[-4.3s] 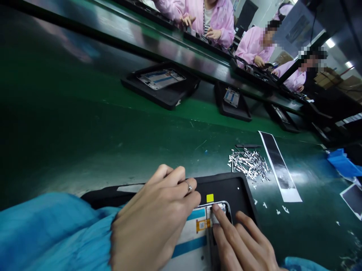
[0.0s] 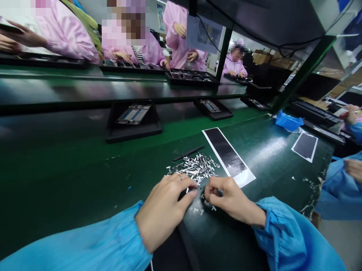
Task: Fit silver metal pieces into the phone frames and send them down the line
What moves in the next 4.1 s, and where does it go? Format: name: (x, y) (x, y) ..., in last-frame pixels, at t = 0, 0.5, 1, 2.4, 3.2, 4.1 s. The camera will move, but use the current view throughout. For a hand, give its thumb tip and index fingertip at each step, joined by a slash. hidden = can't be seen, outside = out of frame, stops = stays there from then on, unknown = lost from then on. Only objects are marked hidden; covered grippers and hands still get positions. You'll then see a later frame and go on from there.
small silver metal piece: (201, 188) (207, 194) (207, 196) hidden hidden hidden
left hand: (198, 191)/(200, 195) (210, 193)/(207, 201) (196, 206)/(209, 199) (83, 266)/outside (68, 270)/outside outside
right hand: (208, 196)/(207, 201) (206, 196)/(208, 202) (209, 203)/(212, 213) (236, 227)/(226, 214) outside outside

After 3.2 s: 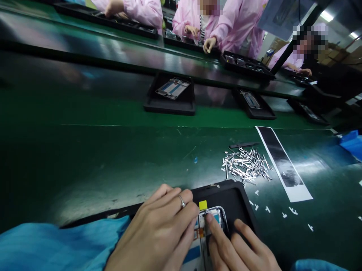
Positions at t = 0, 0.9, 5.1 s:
right hand: (218, 247)/(211, 247) (219, 250)/(211, 240) (262, 189)/(255, 196)

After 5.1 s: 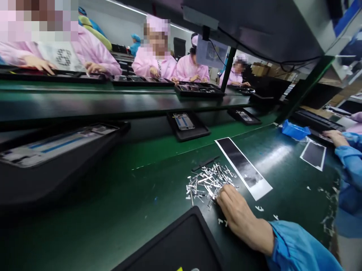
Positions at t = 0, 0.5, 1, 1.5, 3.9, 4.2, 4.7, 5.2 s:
small silver metal piece: hidden hidden hidden (222, 192) hidden hidden outside outside
right hand: (225, 201)/(220, 211) (216, 201)/(219, 204) (217, 198)/(217, 206) (226, 192)/(227, 197) outside outside outside outside

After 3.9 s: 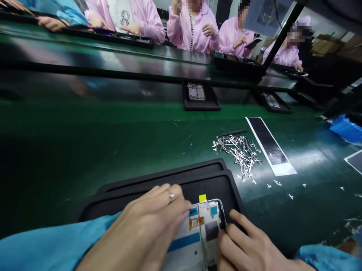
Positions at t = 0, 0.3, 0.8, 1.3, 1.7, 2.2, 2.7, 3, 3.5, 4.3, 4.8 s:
right hand: (230, 254)/(225, 266) (233, 245)/(223, 258) (229, 240)/(217, 240) (228, 234)/(217, 240) (227, 232)/(219, 244) (223, 231)/(212, 238) (225, 226)/(208, 222) (226, 228)/(215, 233) (229, 225)/(222, 239) (223, 227)/(217, 238) (220, 223)/(215, 234)

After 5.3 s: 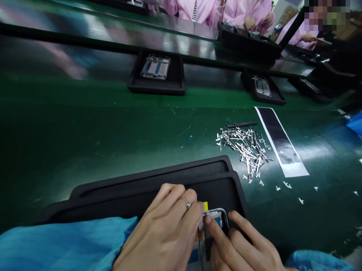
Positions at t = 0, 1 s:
left hand: (191, 211)/(199, 227) (180, 210)/(194, 233)

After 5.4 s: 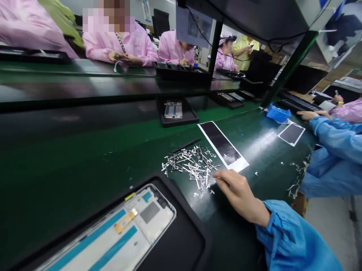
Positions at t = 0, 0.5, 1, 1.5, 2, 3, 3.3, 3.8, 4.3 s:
right hand: (220, 179)/(213, 180) (214, 186)/(209, 191) (214, 183)/(210, 189) (216, 174)/(215, 182) (215, 170)/(214, 179) (213, 172)/(217, 180) (212, 173)/(212, 179) (215, 167)/(213, 180) (215, 171)/(214, 179)

